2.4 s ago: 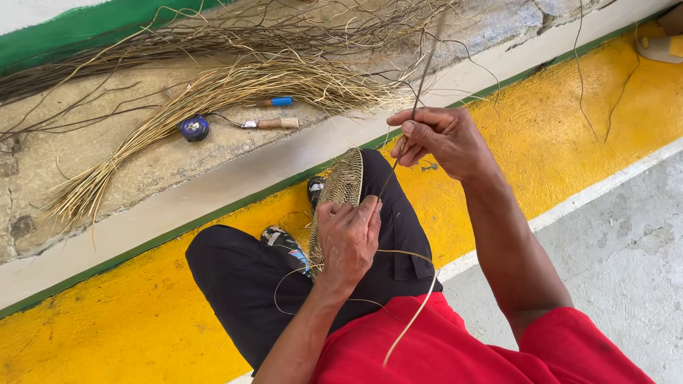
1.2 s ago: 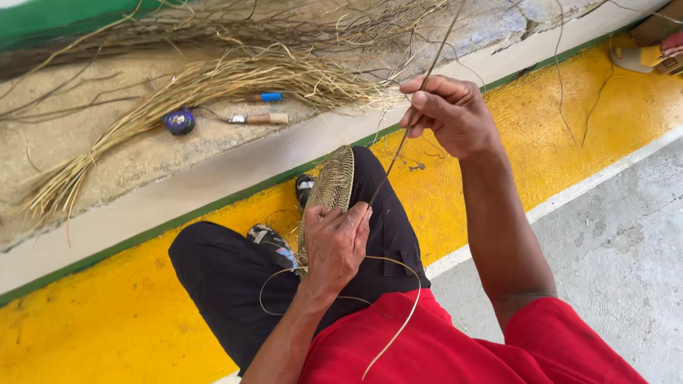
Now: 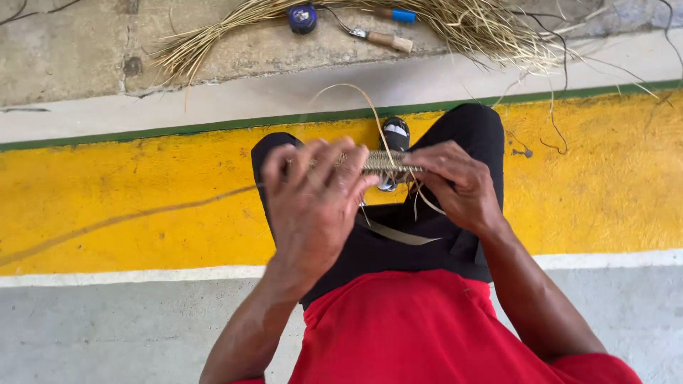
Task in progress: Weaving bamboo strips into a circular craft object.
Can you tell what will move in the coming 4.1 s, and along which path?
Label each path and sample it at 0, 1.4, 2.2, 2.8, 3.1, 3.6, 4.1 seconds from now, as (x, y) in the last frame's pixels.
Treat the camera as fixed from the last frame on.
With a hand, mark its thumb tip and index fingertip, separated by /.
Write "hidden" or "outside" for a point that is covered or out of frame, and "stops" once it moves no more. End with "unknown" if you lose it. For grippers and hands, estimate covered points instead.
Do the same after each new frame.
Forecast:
round woven bamboo disc: (357, 163) (368, 174) (368, 170) (367, 167) (366, 165) (370, 166) (387, 161)
long dark strip: (149, 211) (187, 128) (175, 163) (165, 151) (165, 147) (165, 146) (176, 161)
thin pale bamboo strip: (361, 92) (353, 182) (453, 89) (555, 60) (547, 107) (539, 135) (499, 244)
left hand: (366, 175)/(353, 156) (393, 163)/(396, 151) (403, 141)/(406, 133) (395, 141)/(414, 122) (394, 139)/(415, 120) (395, 148)/(421, 125) (406, 163)/(407, 149)
right hand: (421, 174)/(412, 161) (434, 175)/(426, 162) (467, 82)/(468, 83) (465, 150)/(490, 139) (438, 155)/(449, 151) (421, 154)/(429, 148) (431, 142)/(423, 132)

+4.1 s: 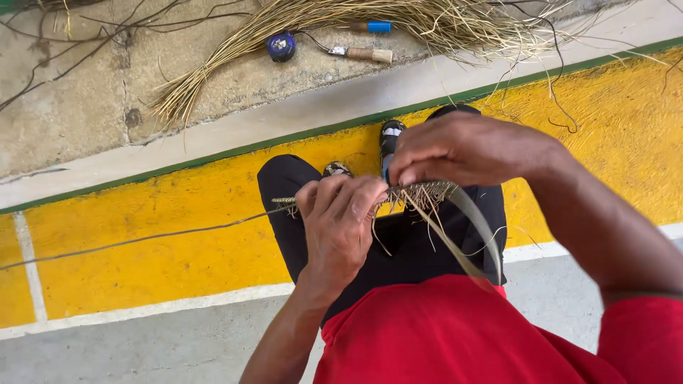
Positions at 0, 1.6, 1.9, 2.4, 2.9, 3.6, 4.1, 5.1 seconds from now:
round woven bamboo disc: (365, 196) (360, 199) (355, 194) (352, 194) (351, 195) (355, 197) (366, 208) (359, 210)
long dark strip: (155, 237) (165, 189) (165, 182) (178, 174) (171, 179) (166, 189) (169, 230) (175, 214)
thin pale bamboo strip: (489, 272) (424, 99) (406, 117) (520, 117) (500, 132) (479, 134) (469, 307) (492, 167)
left hand: (386, 195)/(382, 183) (385, 152)/(397, 145) (386, 148)/(402, 142) (384, 158)/(402, 142) (386, 160)/(405, 141) (390, 164)/(402, 144) (403, 199)/(396, 188) (401, 184)/(397, 172)
right hand: (408, 171)/(399, 161) outside (500, 136)/(538, 107) (416, 164)/(423, 160) (414, 164)/(414, 157) (410, 169)/(414, 158) (409, 196)/(401, 189) (410, 194)/(420, 183)

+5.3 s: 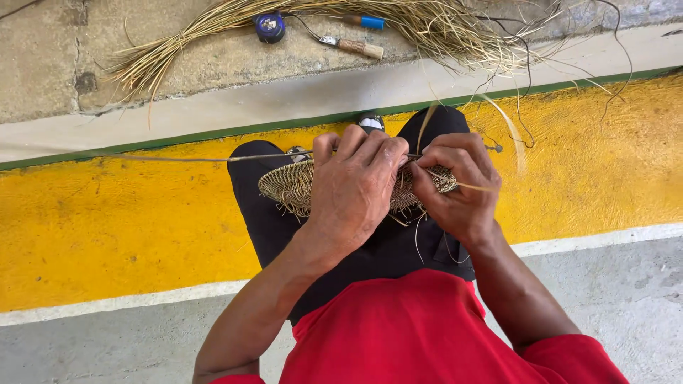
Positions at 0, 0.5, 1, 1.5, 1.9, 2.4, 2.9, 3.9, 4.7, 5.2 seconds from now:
round woven bamboo disc: (357, 186) (355, 188) (366, 188) (361, 183) (360, 176) (369, 170) (370, 172) (367, 168) (358, 168) (358, 169)
long dark strip: (160, 159) (164, 165) (164, 203) (161, 178) (172, 148) (160, 152) (135, 148) (123, 148) stops
thin pale bamboo strip: (513, 133) (506, 148) (478, 249) (446, 248) (454, 157) (446, 224) (400, 102) hidden (503, 83) (489, 86)
left hand: (402, 161)/(402, 144) (401, 164)/(399, 157) (404, 191)/(397, 175) (395, 181)/(402, 171) (398, 155)/(403, 144) (395, 154)/(420, 135) (393, 155)/(419, 136) (390, 133)/(401, 117) (376, 139)/(402, 115) (377, 140)/(403, 116)
right hand: (411, 169)/(421, 159) (409, 170)/(419, 163) (437, 145)/(429, 129) (418, 136)/(414, 137) (415, 114)/(414, 104) (445, 100)/(430, 103) (416, 44)/(397, 57) unknown

